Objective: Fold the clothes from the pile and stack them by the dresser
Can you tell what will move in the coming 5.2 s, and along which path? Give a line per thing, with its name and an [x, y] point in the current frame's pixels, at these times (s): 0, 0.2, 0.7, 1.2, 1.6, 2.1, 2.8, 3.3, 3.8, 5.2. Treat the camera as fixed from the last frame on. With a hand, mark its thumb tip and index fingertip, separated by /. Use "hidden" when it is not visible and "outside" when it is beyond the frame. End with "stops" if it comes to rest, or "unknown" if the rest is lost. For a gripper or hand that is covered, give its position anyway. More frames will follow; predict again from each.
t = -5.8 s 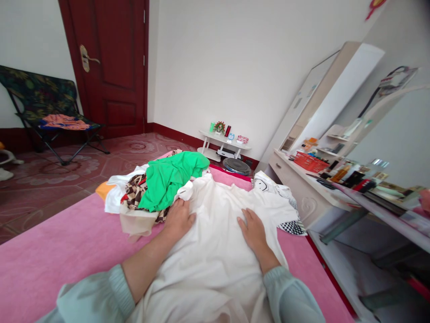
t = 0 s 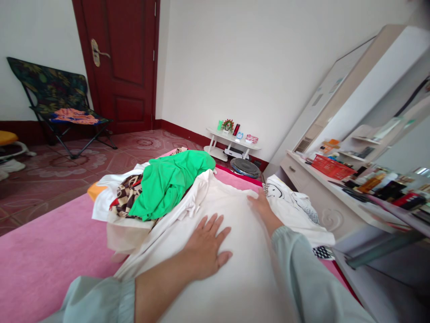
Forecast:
white T-shirt with pastel lettering: [228, 247] [226, 263] [210, 260] [211, 252] [214, 269] [211, 278] [211, 301] [234, 265] [231, 257] [228, 251]
left hand: [233, 253]/[232, 229] [232, 252]/[231, 229] [196, 208]/[205, 200] [194, 167]/[194, 169] [228, 179]/[227, 171] [106, 295]/[117, 260] outside outside [210, 229]/[213, 215] [212, 232]/[218, 219]

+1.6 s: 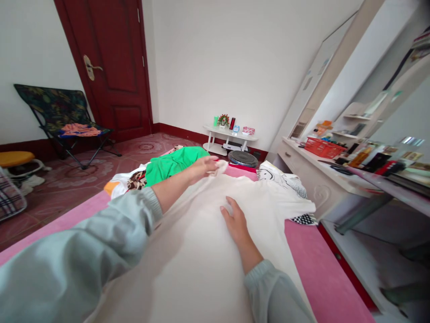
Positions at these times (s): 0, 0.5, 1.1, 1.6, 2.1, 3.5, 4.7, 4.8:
white T-shirt with pastel lettering: [212, 238] [210, 245] [206, 253] [229, 235] [228, 231] [226, 227] [231, 258] [231, 256]
left hand: [215, 165]/[216, 160] [130, 253]/[134, 233] [129, 273]/[123, 262] outside [206, 209]/[208, 198] [208, 211]/[213, 200] [203, 322]/[188, 312] outside/[189, 320]
right hand: [223, 207]/[225, 197] [220, 203]/[222, 195] [223, 171]/[225, 167] [240, 199]/[240, 195] [247, 195]/[247, 190] [220, 183]/[220, 178] [233, 220]/[226, 211] [235, 215]/[229, 208]

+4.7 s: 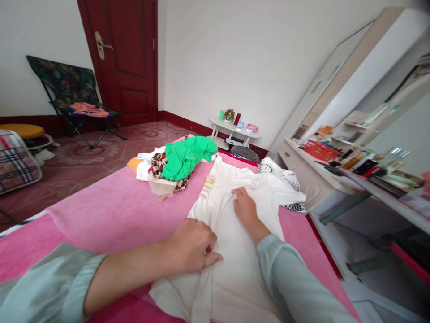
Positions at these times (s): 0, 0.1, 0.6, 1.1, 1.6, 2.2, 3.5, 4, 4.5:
white T-shirt with pastel lettering: [234, 229] [233, 228] [236, 226] [236, 222] [231, 221] [233, 219] hidden [236, 221] [229, 231]
left hand: [218, 257]/[206, 253] [221, 273]/[207, 258] [222, 258]/[216, 257] [226, 266]/[216, 266] [198, 213]/[207, 206] [167, 300]/[176, 286] [237, 207]/[236, 194] [233, 194]/[230, 180] [227, 193]/[226, 179]
right hand: [238, 200]/[232, 193] [240, 197]/[234, 191] [243, 193]/[239, 191] [248, 190]/[247, 190] [235, 188]/[236, 181] [229, 269]/[212, 269] unknown

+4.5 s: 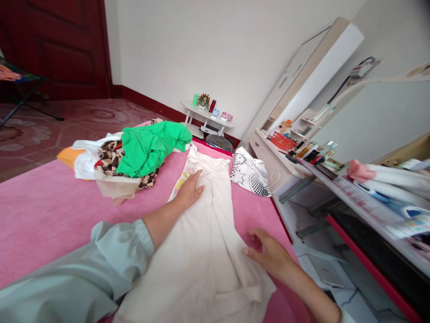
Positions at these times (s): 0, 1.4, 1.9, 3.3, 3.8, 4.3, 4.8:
white T-shirt with pastel lettering: [205, 224] [200, 213] [203, 202] [201, 202] [197, 202] [199, 203] [200, 205]
left hand: [203, 186]/[202, 170] [198, 163]/[200, 163] [198, 166]/[197, 173] [201, 161]/[194, 163] [200, 162]/[194, 157] [204, 180]/[214, 174] [196, 172]/[202, 171]

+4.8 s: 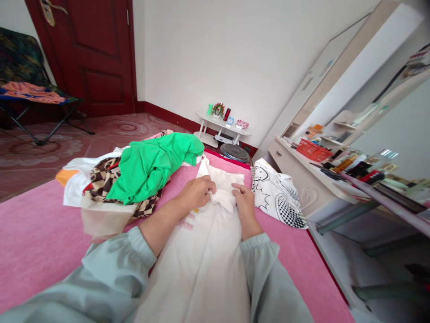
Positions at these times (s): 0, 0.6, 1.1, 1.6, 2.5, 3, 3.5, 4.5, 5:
white T-shirt with pastel lettering: [210, 240] [209, 239] [210, 241] [206, 256] [205, 305] [210, 308] [211, 231] [215, 238] [213, 238]
left hand: [206, 194]/[214, 193] [210, 196]/[207, 191] [201, 190]/[201, 189] [198, 191]/[198, 183] outside [178, 301]/[174, 298] unknown
right hand: [235, 189]/[233, 184] [231, 186]/[232, 179] [228, 186]/[227, 178] [214, 211]/[215, 195] outside [262, 306]/[243, 286] [240, 204]/[243, 194] [232, 212]/[235, 189] [236, 210]/[232, 202]

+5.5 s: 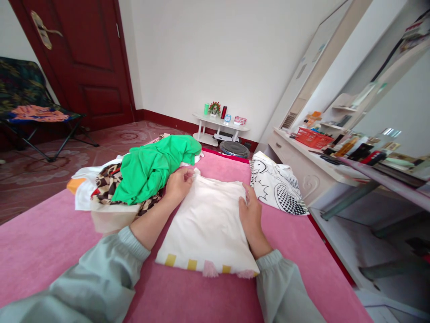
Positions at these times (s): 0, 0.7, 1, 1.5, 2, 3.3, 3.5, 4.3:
white T-shirt with pastel lettering: [210, 224] [206, 226] [206, 225] [207, 227] [210, 225] [215, 219] [213, 220] [212, 233]
left hand: [192, 178]/[194, 172] [196, 182]/[201, 179] [198, 176]/[200, 178] [198, 168]/[198, 171] [198, 187]/[201, 173] [217, 229]/[213, 201] [202, 264]/[208, 220] [199, 227]/[196, 229]
right hand: [243, 199]/[243, 185] [195, 226]/[192, 206] [197, 224]/[193, 210] [199, 220]/[196, 210] [238, 200]/[243, 197] [224, 213]/[230, 197] [229, 241]/[233, 210] [236, 226]/[229, 229]

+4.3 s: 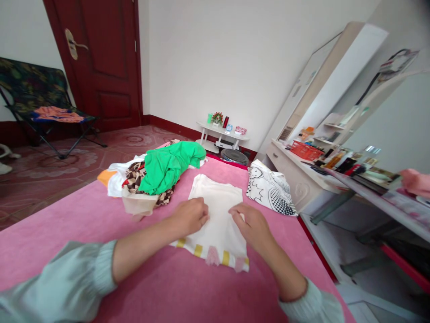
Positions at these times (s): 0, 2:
white T-shirt with pastel lettering: [216, 220] [207, 221]
left hand: [206, 215]/[203, 217] [194, 216]/[190, 217]
right hand: [235, 214]/[230, 217] [210, 173]/[208, 177]

